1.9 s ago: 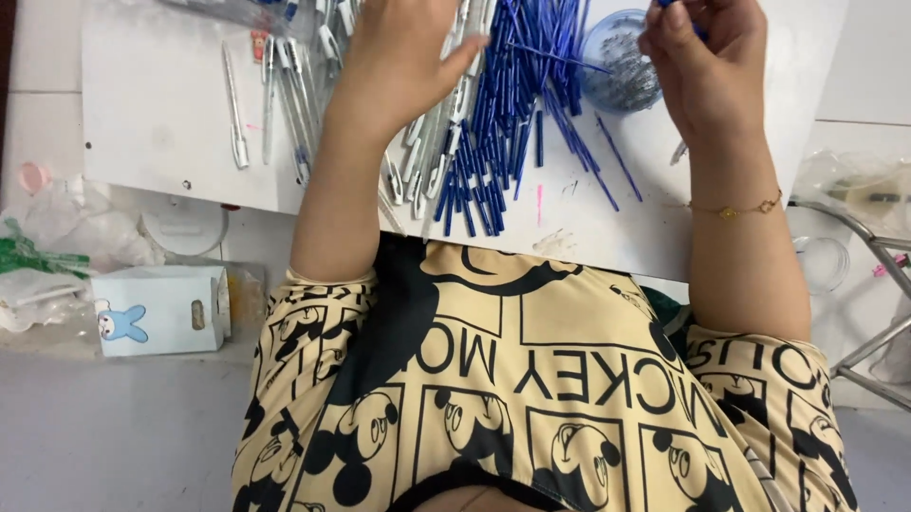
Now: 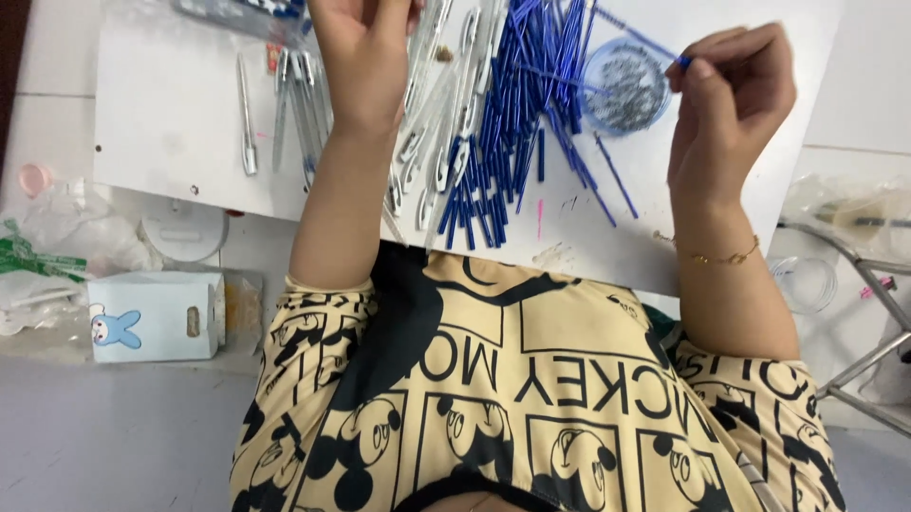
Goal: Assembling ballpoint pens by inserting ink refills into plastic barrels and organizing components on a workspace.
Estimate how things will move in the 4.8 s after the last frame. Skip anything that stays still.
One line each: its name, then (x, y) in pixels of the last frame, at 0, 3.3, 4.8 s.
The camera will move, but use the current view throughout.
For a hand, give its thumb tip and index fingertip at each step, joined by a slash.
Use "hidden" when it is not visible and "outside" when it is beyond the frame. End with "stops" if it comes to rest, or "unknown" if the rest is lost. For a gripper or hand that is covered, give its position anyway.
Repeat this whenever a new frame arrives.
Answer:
blue ink refill: (638, 34) hidden (613, 131)
left hand: outside (523, 87)/(515, 88) (525, 99)/(516, 90)
right hand: (698, 65)/(709, 66) (632, 83)/(641, 72) (614, 103)/(619, 95)

